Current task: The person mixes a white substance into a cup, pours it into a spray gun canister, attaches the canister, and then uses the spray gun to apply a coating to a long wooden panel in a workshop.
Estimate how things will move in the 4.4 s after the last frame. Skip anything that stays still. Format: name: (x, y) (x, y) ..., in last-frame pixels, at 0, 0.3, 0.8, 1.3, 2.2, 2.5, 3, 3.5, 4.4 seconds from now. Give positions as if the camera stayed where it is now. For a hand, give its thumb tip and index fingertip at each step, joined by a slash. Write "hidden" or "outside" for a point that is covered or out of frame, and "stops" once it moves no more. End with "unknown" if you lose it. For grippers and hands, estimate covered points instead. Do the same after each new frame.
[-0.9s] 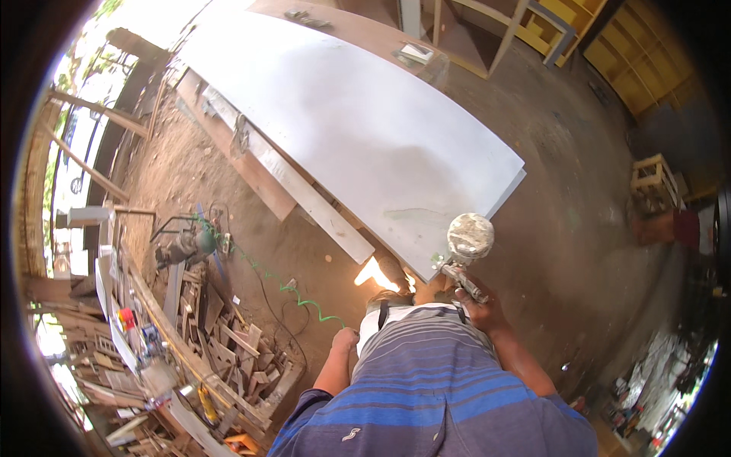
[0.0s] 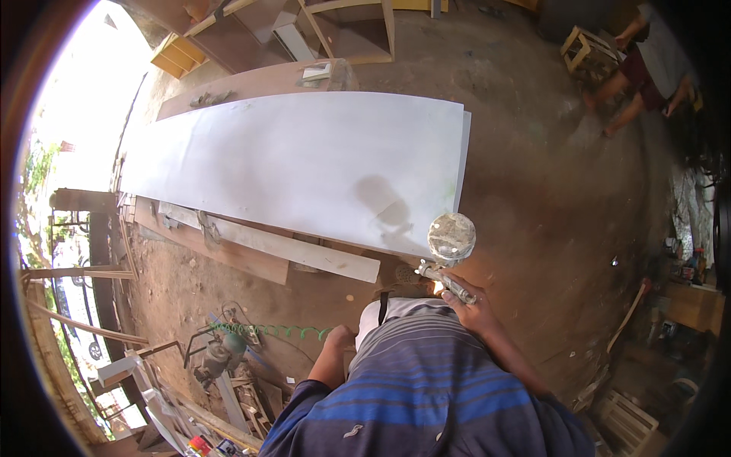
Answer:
paint-stained spray gun with canister: (448, 254) (480, 254) (466, 280) (451, 309) (442, 323) (448, 332) (434, 316) (478, 331) (524, 208)
green coiled air hose: (286, 330) (281, 339) (261, 331) (242, 326) (213, 323) (214, 323) (217, 322) (228, 324) (300, 347)
left hand: (352, 346)/(349, 341) (338, 354)/(336, 350) (317, 347)/(317, 343) (296, 337)/(297, 334) (283, 325)/(286, 322) (284, 323)/(286, 320) (288, 325)/(290, 322) (298, 329)/(300, 326) (374, 356)/(372, 353)
right hand: (444, 294)/(443, 273) (463, 287)/(462, 283) (439, 311)/(447, 307) (416, 328)/(426, 322) (405, 336)/(415, 329) (410, 340)/(416, 338) (399, 334)/(412, 324) (443, 348)/(444, 347) (512, 245)/(513, 227)

